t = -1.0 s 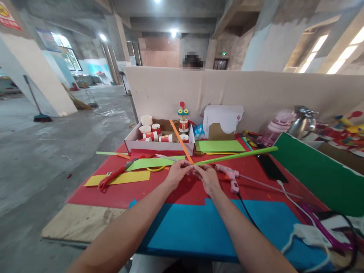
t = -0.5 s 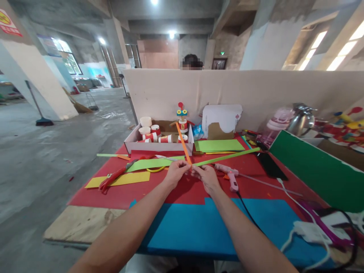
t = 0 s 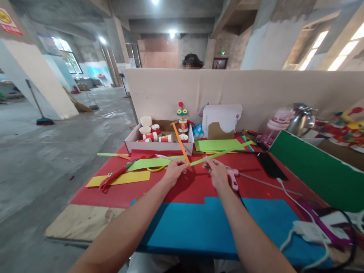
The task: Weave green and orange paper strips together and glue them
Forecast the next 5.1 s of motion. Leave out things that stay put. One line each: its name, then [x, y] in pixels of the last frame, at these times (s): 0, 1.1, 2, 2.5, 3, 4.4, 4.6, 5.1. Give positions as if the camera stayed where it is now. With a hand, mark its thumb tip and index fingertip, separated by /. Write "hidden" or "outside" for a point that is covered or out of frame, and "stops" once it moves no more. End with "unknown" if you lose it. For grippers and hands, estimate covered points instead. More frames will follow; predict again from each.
green paper strip: [222, 153] [236, 155] [156, 167] [154, 163] [162, 152] [189, 138] [188, 141] [185, 146]
orange paper strip: [181, 144] [184, 142] [187, 145] [194, 132] [203, 138] [230, 162] [229, 161] [228, 160]
right hand: [205, 157]/[206, 161] [192, 164]/[193, 166] [193, 163]/[194, 163] [191, 165]/[192, 164] [191, 165]/[193, 166] [194, 163]/[196, 163] [194, 162]/[196, 163] [191, 164]/[192, 166]

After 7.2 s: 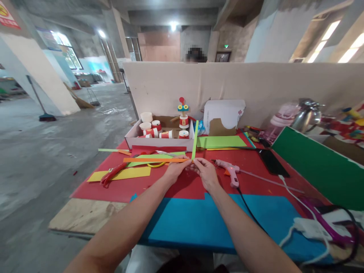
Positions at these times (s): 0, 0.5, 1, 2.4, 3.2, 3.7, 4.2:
green paper strip: [195, 140] [197, 145] [198, 150] [226, 144] [232, 153] [232, 151] [234, 153]
orange paper strip: [157, 160] [157, 157] [159, 152] [180, 136] [183, 134] [190, 136] [188, 136]

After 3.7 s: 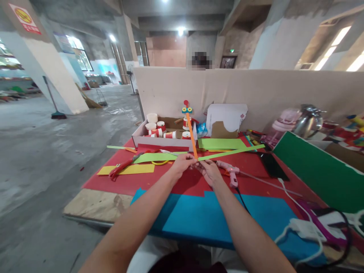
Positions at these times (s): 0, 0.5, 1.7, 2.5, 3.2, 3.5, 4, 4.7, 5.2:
green paper strip: [231, 152] [234, 155] [174, 162] [169, 160] [180, 139] [187, 133] [189, 133] [190, 132] [194, 132]
orange paper strip: [192, 137] [190, 137] [196, 134] [199, 132] [221, 139] [226, 148] [230, 158] [206, 182] [170, 170]

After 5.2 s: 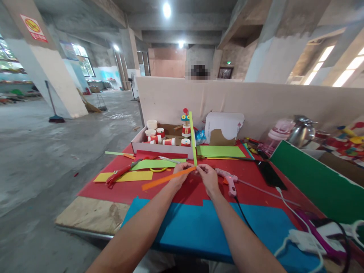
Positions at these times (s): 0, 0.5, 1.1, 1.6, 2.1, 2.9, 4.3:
green paper strip: [193, 140] [204, 143] [205, 143] [203, 143] [212, 146] [220, 151] [227, 157]
orange paper strip: [169, 177] [169, 155] [169, 156] [171, 158] [171, 154] [177, 145] [184, 142]

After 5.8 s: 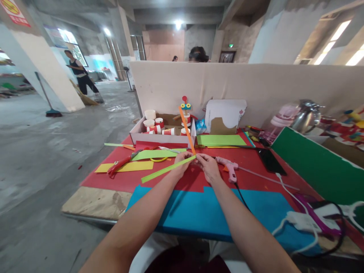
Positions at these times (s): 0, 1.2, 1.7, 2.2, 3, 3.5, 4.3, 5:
green paper strip: [169, 168] [168, 147] [170, 146] [177, 140] [182, 134] [184, 134] stops
orange paper strip: [188, 131] [205, 132] [205, 133] [214, 133] [224, 141] [224, 143] [176, 180] [176, 178]

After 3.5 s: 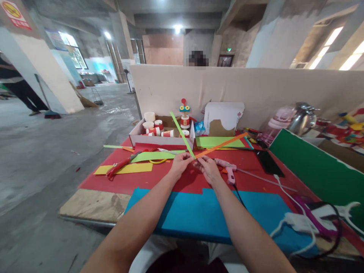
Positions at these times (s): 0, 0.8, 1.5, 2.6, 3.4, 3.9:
green paper strip: [183, 136] [184, 135] [184, 136] [196, 136] [197, 133] [202, 131]
orange paper strip: [222, 145] [175, 181] [175, 180] [167, 159] stops

